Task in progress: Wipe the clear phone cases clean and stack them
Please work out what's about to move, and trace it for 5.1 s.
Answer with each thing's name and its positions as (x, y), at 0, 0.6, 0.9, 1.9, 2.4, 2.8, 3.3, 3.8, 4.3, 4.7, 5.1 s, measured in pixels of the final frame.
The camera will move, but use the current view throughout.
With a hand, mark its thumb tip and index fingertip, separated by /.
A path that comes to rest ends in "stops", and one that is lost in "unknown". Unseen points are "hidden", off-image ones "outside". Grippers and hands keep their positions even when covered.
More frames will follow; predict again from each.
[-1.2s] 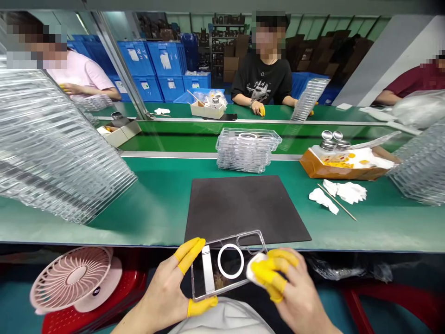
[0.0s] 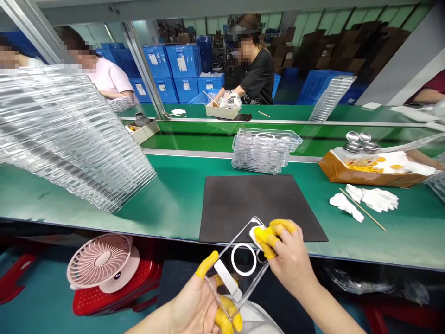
clear phone case with white ring: (240, 264) (239, 259) (247, 265) (247, 264) (184, 210) (156, 208) stops
clear phone case with white ring: (267, 137) (267, 137) (267, 137) (267, 137) (267, 137) (267, 137) (267, 137) (268, 186) (260, 221) (257, 228) (259, 228)
white wiping cloth: (256, 234) (265, 243) (342, 246) (321, 257) (316, 231) (313, 212) (309, 191) (378, 148) (314, 190) (270, 219) (230, 222)
left hand: (217, 254)/(239, 277) (214, 257)/(236, 278) (227, 297)/(218, 241) (228, 292)/(221, 241) (175, 239)/(145, 211) (151, 229)/(137, 210) (251, 152)/(250, 140) (245, 191)/(259, 185) (233, 240)/(233, 202) (235, 257)/(232, 207) (234, 250)/(231, 207)
right hand: (259, 246)/(251, 248) (280, 240)/(275, 245) (350, 252)/(358, 242) (326, 264)/(327, 257) unknown

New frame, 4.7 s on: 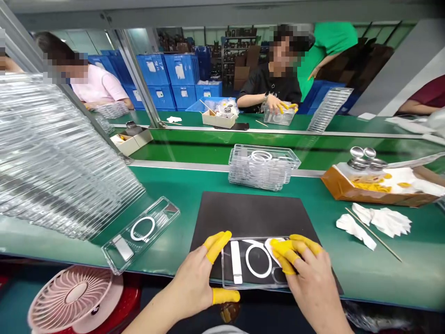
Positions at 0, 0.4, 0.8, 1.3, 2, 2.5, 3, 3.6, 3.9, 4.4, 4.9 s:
white wiping cloth: (273, 249) (227, 255) (227, 273) (267, 254) (254, 249) (271, 269) (263, 275) (267, 276) (267, 276) (269, 256) (269, 265)
left hand: (233, 298)/(229, 234) (232, 288)/(228, 234) (234, 293)/(231, 234) (232, 291)/(231, 236) (230, 289)/(230, 234) (228, 287)/(230, 234) (228, 286)/(230, 236) stops
right hand: (281, 260)/(271, 254) (233, 247)/(221, 253) (237, 276)/(234, 292) (276, 260)/(264, 261) (268, 257)/(258, 261) (278, 269)/(266, 272) (277, 267)/(267, 272) (276, 274)/(271, 282) (275, 273)/(272, 282) (275, 263)/(272, 276) (277, 264)/(275, 280)

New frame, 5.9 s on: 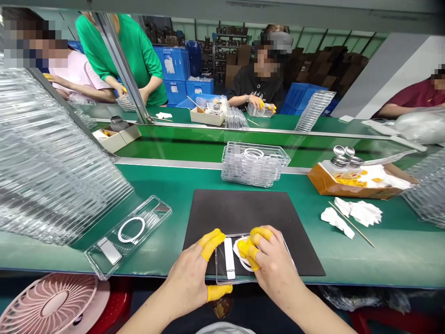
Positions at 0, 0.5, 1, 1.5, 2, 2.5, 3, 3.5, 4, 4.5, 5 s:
clear phone case with white ring: (250, 257) (251, 257) (251, 256) (252, 257) (253, 258) (247, 252) (248, 269) (249, 271) stops
white wiping cloth: (240, 249) (242, 259) (242, 253) (241, 258) (237, 255) (291, 243) (268, 257) (250, 262) (249, 256) (247, 256) (248, 269)
left hand: (222, 282)/(225, 236) (222, 281)/(225, 234) (224, 283)/(224, 235) (223, 279)/(225, 236) (220, 276)/(224, 240) (234, 267)/(232, 242) (214, 234)/(212, 245) (229, 234)/(232, 227) stops
right hand: (256, 254)/(247, 262) (253, 256)/(246, 266) (254, 254)/(246, 264) (257, 258)/(246, 262) (257, 256)/(245, 257) (299, 247)/(295, 241) (284, 264)/(276, 265) (268, 268)/(260, 282) (267, 266)/(259, 277) (265, 269)/(258, 276) (263, 272)/(258, 282)

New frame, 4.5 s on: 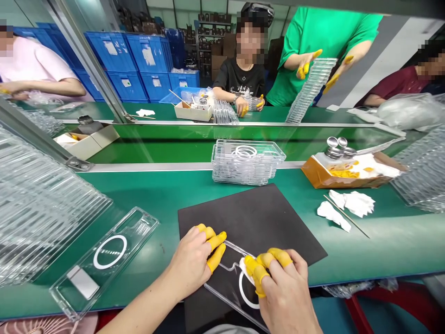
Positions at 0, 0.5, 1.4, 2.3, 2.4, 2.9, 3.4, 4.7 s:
white wiping cloth: (246, 267) (248, 282) (246, 282) (250, 286) (245, 268) (250, 284) (241, 275) (242, 270)
right hand: (266, 281)/(259, 290) (265, 285)/(259, 297) (265, 287)/(258, 295) (268, 290)/(262, 300) (267, 289)/(260, 298) (266, 283)/(259, 292) (261, 289)/(252, 299) (263, 283)/(254, 291)

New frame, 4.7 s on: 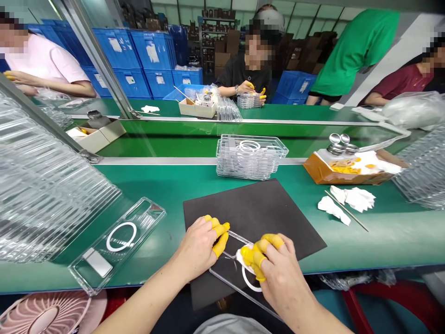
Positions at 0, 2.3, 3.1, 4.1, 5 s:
clear phone case with white ring: (250, 270) (254, 278) (251, 280) (250, 283) (251, 235)
white wiping cloth: (244, 256) (303, 218) (264, 280) (242, 266) (317, 236)
left hand: (226, 234)/(229, 229) (226, 319)/(214, 260) (228, 322)/(216, 262) (226, 322)/(219, 260) (226, 247)/(216, 226)
right hand: (264, 268)/(256, 275) (310, 221)/(307, 215) (271, 277)/(254, 285) (260, 268)/(247, 273) (328, 238)/(310, 232)

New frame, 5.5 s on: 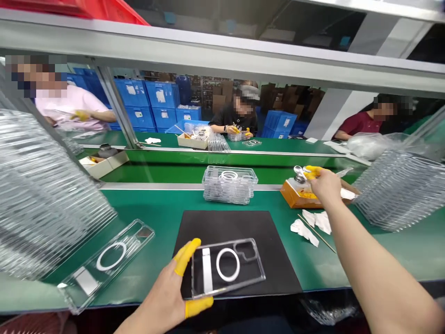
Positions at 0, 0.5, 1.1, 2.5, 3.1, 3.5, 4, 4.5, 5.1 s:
clear phone case with white ring: (227, 266) (232, 292) (230, 288) (230, 287) (232, 287) (229, 286) (231, 285) (231, 283) outside
white wiping cloth: hidden hidden (253, 285) (196, 274) (204, 318) (217, 267) (212, 286) (243, 303) (260, 237)
left hand: (202, 289)/(198, 242) (206, 331)/(198, 267) (209, 332)/(196, 260) (214, 331)/(201, 261) (213, 328)/(206, 272) (214, 326)/(207, 269) (214, 323)/(208, 267) (214, 326)/(198, 251) outside/(187, 292)

